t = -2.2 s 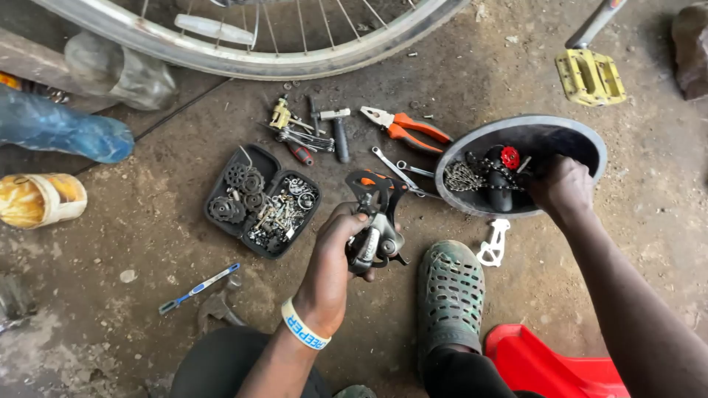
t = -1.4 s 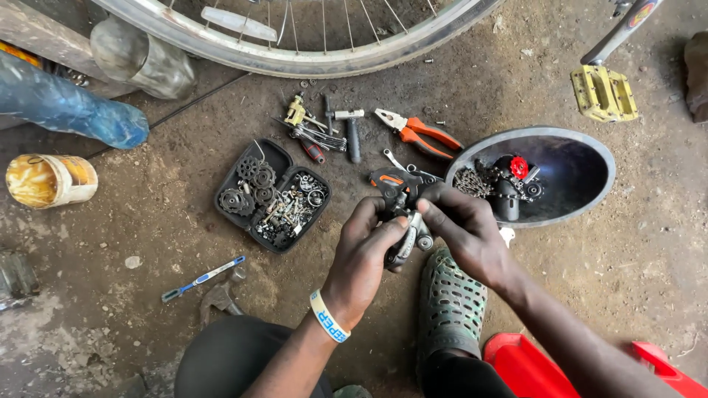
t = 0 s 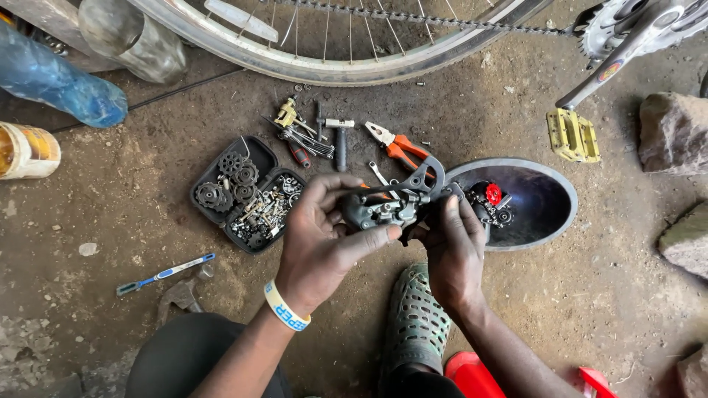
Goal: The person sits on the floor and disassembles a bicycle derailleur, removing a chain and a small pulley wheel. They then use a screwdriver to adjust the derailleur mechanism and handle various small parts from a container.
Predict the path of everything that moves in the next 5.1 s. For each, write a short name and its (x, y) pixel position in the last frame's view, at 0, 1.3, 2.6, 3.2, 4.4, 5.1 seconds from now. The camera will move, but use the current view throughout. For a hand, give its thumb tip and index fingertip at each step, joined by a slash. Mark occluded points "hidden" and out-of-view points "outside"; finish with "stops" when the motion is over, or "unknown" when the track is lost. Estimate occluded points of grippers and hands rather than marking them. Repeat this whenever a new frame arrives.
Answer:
black and silver rear derailleur: (389, 209) (401, 217) (390, 219) stops
black derailleur cage plate: (451, 195) (473, 174) (414, 187) (419, 199) (422, 206) (424, 206)
left hand: (395, 230)/(361, 182) (394, 231)/(373, 194) (385, 230)/(379, 181) (387, 234)/(380, 180) (382, 230)/(376, 181) (385, 227)/(377, 171)
right hand: (449, 200)/(430, 196) (481, 175)/(474, 177) (452, 213)/(440, 190) (463, 214)/(438, 202) (470, 230)/(447, 187) (466, 232)/(438, 205)

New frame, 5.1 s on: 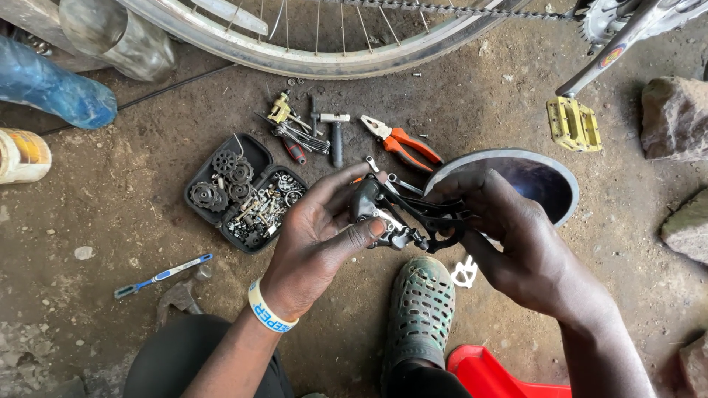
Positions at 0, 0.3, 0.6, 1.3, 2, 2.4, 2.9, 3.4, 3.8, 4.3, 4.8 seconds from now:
black and silver rear derailleur: (389, 219) (388, 218) (387, 218) (392, 216) (392, 217) (379, 212) (362, 236) (350, 230) (353, 234) (365, 232) (349, 223)
black derailleur cage plate: (420, 202) (419, 200) (420, 201) (426, 208) (428, 203) (414, 193) (372, 216) (365, 216) (366, 211) (385, 203) (363, 214)
left hand: (381, 226)/(372, 167) (378, 225)/(367, 165) (379, 226)/(367, 165) (382, 229)/(371, 165) (383, 229)/(373, 170) (374, 238)/(359, 181) (352, 229)/(322, 201) (336, 215)/(319, 208) (335, 222)/(317, 215) (348, 227)/(343, 189) (331, 214)/(314, 176)
right hand: (464, 229)/(435, 202) (460, 231)/(438, 196) (464, 230)/(435, 203) (479, 236)/(440, 205) (481, 225)/(446, 199) (459, 221)/(471, 188) (433, 255)/(426, 243) (405, 270)/(421, 251) (408, 248)/(405, 190) (435, 215)/(438, 182) (420, 262)/(421, 256)

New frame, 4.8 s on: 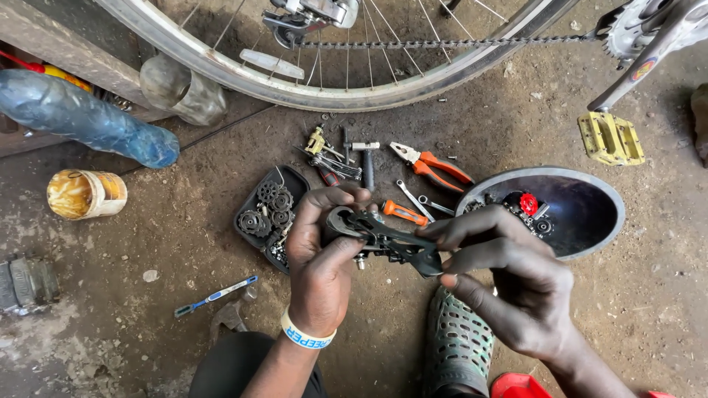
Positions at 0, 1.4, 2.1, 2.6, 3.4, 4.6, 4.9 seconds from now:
black and silver rear derailleur: (382, 245) (378, 263) (379, 249) (381, 245) (387, 244) (413, 238) (414, 236)
black derailleur cage plate: (394, 238) (379, 254) (396, 246) (393, 243) (401, 245) (408, 229) (409, 226)
left hand: (365, 238)/(349, 204) (342, 242)/(340, 222) (384, 254)/(382, 219) (394, 246)/(385, 201) (404, 249)/(398, 219) (383, 240)/(370, 208) (381, 234)/(373, 201)
right hand: (449, 282)/(450, 276) (405, 315)/(402, 257) (405, 270)/(399, 256) (408, 270)/(401, 253) (413, 268)/(410, 253) (429, 266)/(443, 212) (431, 269)/(443, 221)

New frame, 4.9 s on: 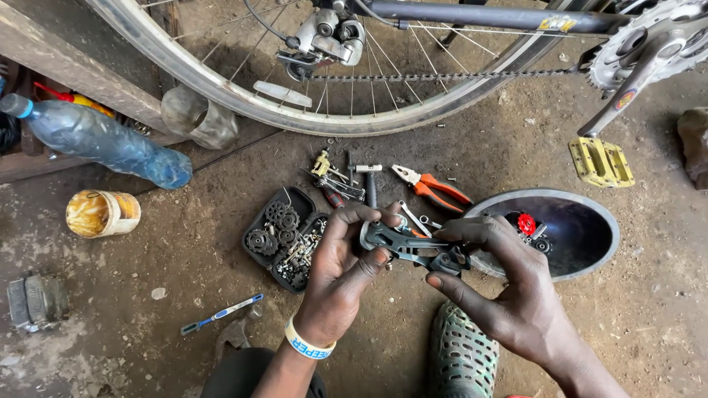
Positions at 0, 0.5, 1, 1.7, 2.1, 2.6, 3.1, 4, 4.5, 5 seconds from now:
black and silver rear derailleur: (416, 252) (418, 251) (420, 251) (421, 248) (421, 243) (421, 244) (418, 230) (417, 242) stops
left hand: (386, 250)/(378, 220) (389, 252)/(378, 221) (376, 249)/(365, 215) (374, 251)/(361, 216) stops
right hand: (432, 284)/(443, 239) (431, 293)/(445, 244) (447, 289)/(458, 241) (453, 296)/(457, 245) (459, 291)/(462, 258) (454, 291)/(459, 261) (471, 277)/(477, 245) (445, 293)/(452, 262) (448, 294)/(476, 236) (449, 295)/(483, 226)

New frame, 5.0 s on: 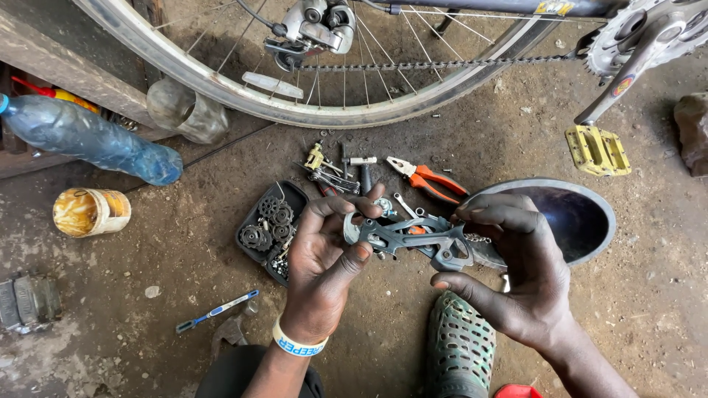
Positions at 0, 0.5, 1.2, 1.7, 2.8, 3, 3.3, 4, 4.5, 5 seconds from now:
black and silver rear derailleur: (412, 234) (412, 239) (409, 243) (410, 243) (408, 247) (410, 249) (416, 254) (423, 265) (406, 256) (409, 265)
black derailleur cage plate: (409, 238) (411, 237) (408, 242) (413, 249) (459, 250) (477, 274) (477, 274) (464, 289) (455, 294) hidden
left hand: (368, 246)/(352, 215) (373, 249)/(357, 218) (381, 264)/(357, 221) (391, 279)/(359, 225) (395, 281)/(363, 233) (396, 279)/(365, 238) (403, 282)/(378, 235) (403, 279)/(391, 248) (393, 265)/(378, 233) (359, 265)/(390, 237)
right hand: (444, 290)/(478, 219) (443, 285)/(476, 221) (436, 279)/(457, 225) (447, 277)/(468, 219) (490, 237)/(470, 200) (476, 242)/(464, 228) (492, 249)/(480, 233) (480, 223)/(448, 243) (436, 274)/(445, 278) (451, 279)/(455, 276)

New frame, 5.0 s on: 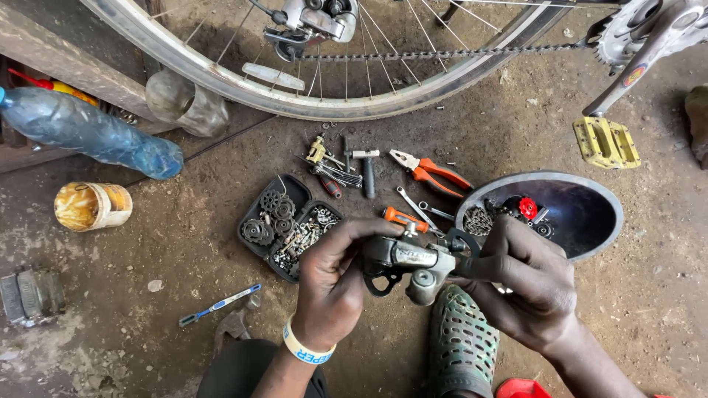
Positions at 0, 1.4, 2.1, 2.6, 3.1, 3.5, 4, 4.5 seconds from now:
black and silver rear derailleur: (414, 261) (430, 239) (411, 221) (429, 232) (410, 223) (414, 227) (424, 242) (425, 243)
black derailleur cage plate: hidden hidden (456, 254) (469, 244) (467, 231) (466, 228) (464, 219) (462, 223)
left hand: (362, 261)/(394, 233) (403, 260)/(413, 223) (391, 238)/(390, 224) (413, 254)/(407, 235) (392, 242)/(389, 221) (384, 242)/(389, 215) (390, 242)/(405, 223) (391, 244)/(405, 226)
right hand: (457, 275)/(461, 272) (462, 233)/(473, 233) (488, 222)/(494, 193) (485, 228)/(497, 189) (455, 244)/(452, 216) (484, 210)/(478, 211) (492, 208)/(488, 221) (491, 212)/(469, 206)

